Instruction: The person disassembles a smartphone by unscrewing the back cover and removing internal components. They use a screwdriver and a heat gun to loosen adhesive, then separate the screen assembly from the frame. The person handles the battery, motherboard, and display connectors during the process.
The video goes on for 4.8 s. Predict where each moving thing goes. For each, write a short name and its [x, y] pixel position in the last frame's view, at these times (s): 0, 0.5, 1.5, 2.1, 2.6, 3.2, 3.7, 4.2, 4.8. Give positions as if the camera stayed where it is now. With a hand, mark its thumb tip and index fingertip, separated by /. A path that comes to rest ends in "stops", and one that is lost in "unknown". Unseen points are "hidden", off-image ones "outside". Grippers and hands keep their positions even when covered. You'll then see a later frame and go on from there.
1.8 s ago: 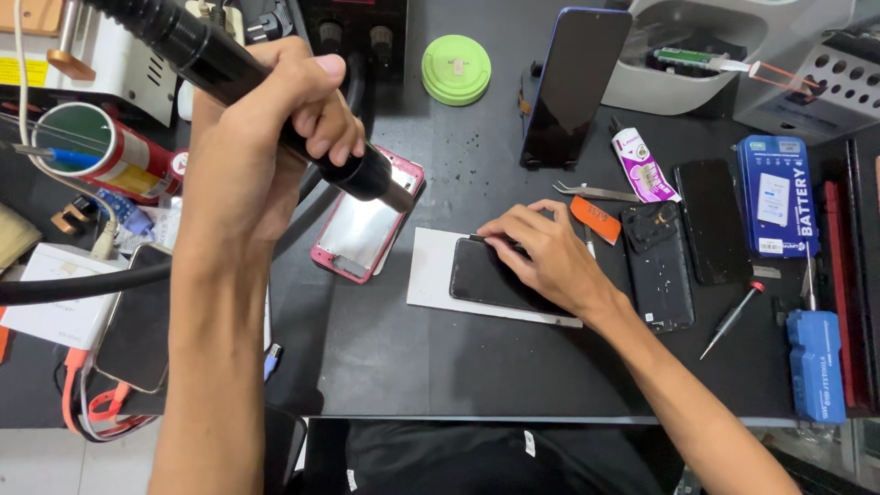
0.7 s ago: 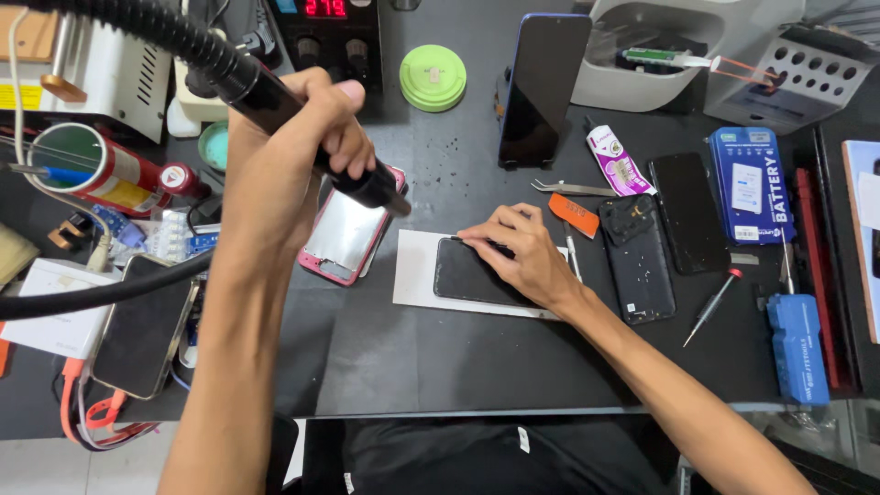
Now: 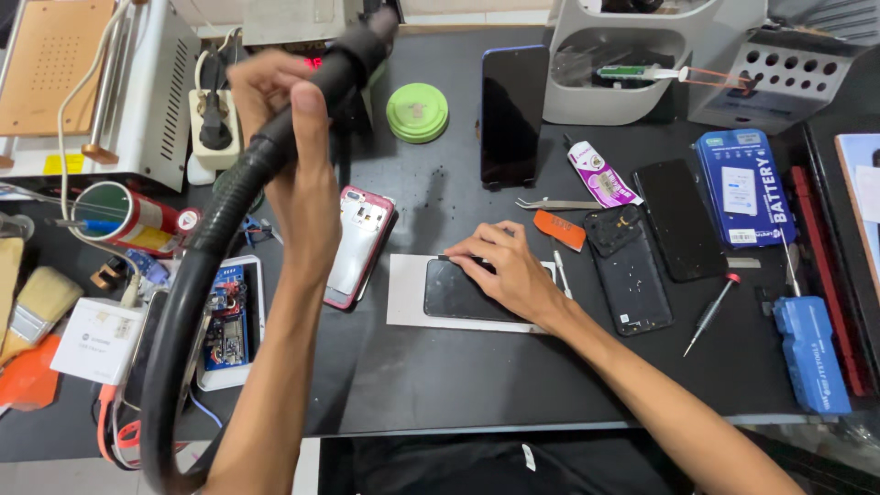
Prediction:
black hot air gun handpiece: [327, 85] [371, 12] [344, 70] stops
black smartphone under repair: [484, 290] [484, 290] [484, 290] [499, 294] [501, 274] [494, 359] [494, 356] [491, 345] [490, 344]
thin metal prying blade: [444, 257] [446, 260] hidden [503, 255] [507, 233] [572, 280] [579, 299] [552, 298] [523, 288]
left hand: [304, 89]/[309, 87] [342, 73]/[356, 51] [366, 149]/[445, 131] [419, 209]/[441, 216] [476, 260]/[495, 240] [463, 327]/[532, 325] [400, 257]/[532, 286] [409, 271]/[515, 276] [417, 272]/[511, 273]
right hand: [458, 262]/[452, 257] [460, 266]/[456, 259] [473, 287]/[464, 261] [494, 334]/[511, 265] [481, 330]/[517, 248] [577, 310]/[578, 270] [566, 327]/[573, 308] [549, 316]/[538, 289] [531, 312]/[536, 288]

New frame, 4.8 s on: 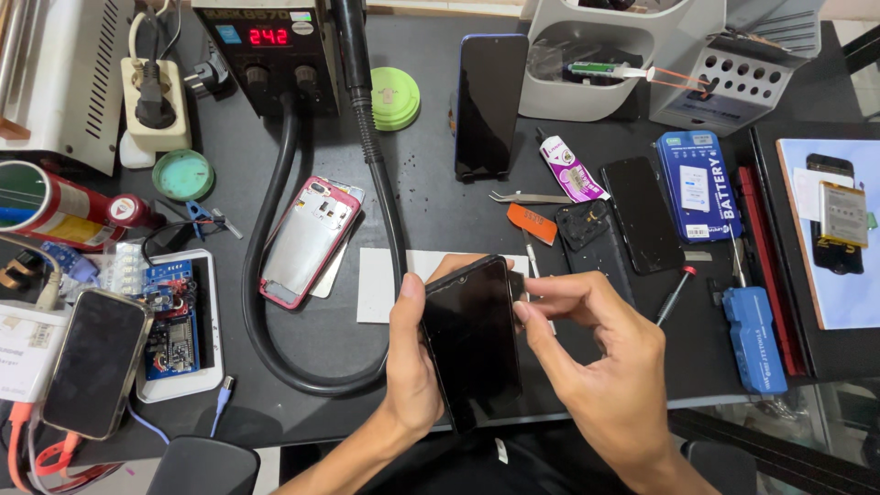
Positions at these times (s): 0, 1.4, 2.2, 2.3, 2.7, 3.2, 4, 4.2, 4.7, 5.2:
black smartphone under repair: [474, 344] [480, 348] [474, 347] [474, 348] [474, 346] [468, 348] [463, 343] [461, 340] [457, 332] [455, 324]
thin metal prying blade: [517, 287] [520, 294] [513, 291] [515, 290] [517, 288] [515, 287] [504, 276] [500, 276] [490, 269] [484, 267]
left hand: [408, 271]/[504, 272] [475, 293]/[507, 265] [462, 273]/[502, 266] [465, 273]/[505, 265] [468, 273]/[503, 264] [468, 264]/[503, 265] [459, 256]/[492, 258] [456, 254]/[487, 260] [451, 245]/[479, 247] [457, 252]/[469, 233]
right hand: [525, 312]/[530, 287] [526, 311]/[535, 309] [521, 314]/[529, 303] [522, 313]/[532, 305] [520, 311]/[533, 305] [520, 308]/[529, 307] [506, 299]/[512, 300] [501, 295]/[510, 297] [494, 278]/[497, 278] [495, 295]/[491, 269]

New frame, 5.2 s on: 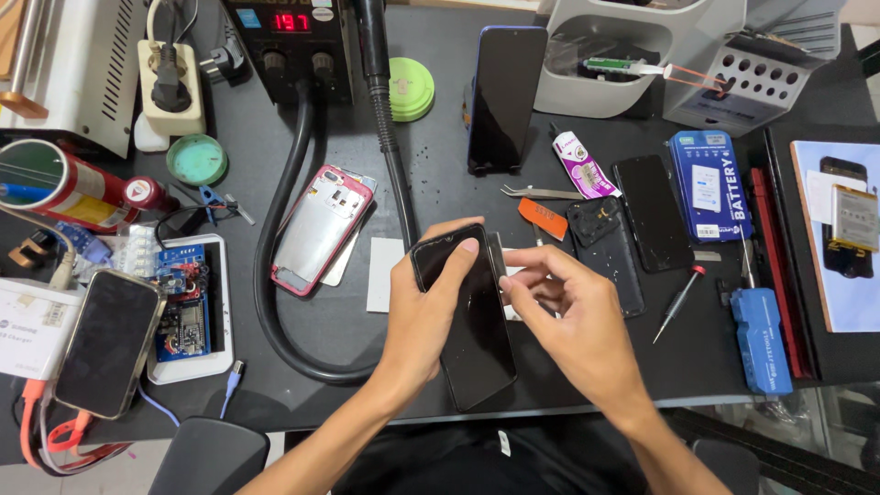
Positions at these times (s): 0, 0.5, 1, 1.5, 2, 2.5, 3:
thin metal prying blade: [496, 260] [514, 258] [503, 263] [501, 263] [500, 263] stops
left hand: [471, 244]/[482, 226] [470, 242]/[485, 224] [470, 247]/[481, 229] [471, 250]/[484, 232] [475, 251]/[485, 233] [501, 270]/[492, 265] [499, 269]/[493, 264]
right hand: [506, 288]/[502, 262] [516, 282]/[519, 275] [506, 286]/[510, 281] [506, 288]/[512, 283] [505, 287]/[513, 284] [503, 288]/[509, 282] [498, 290]/[506, 287]

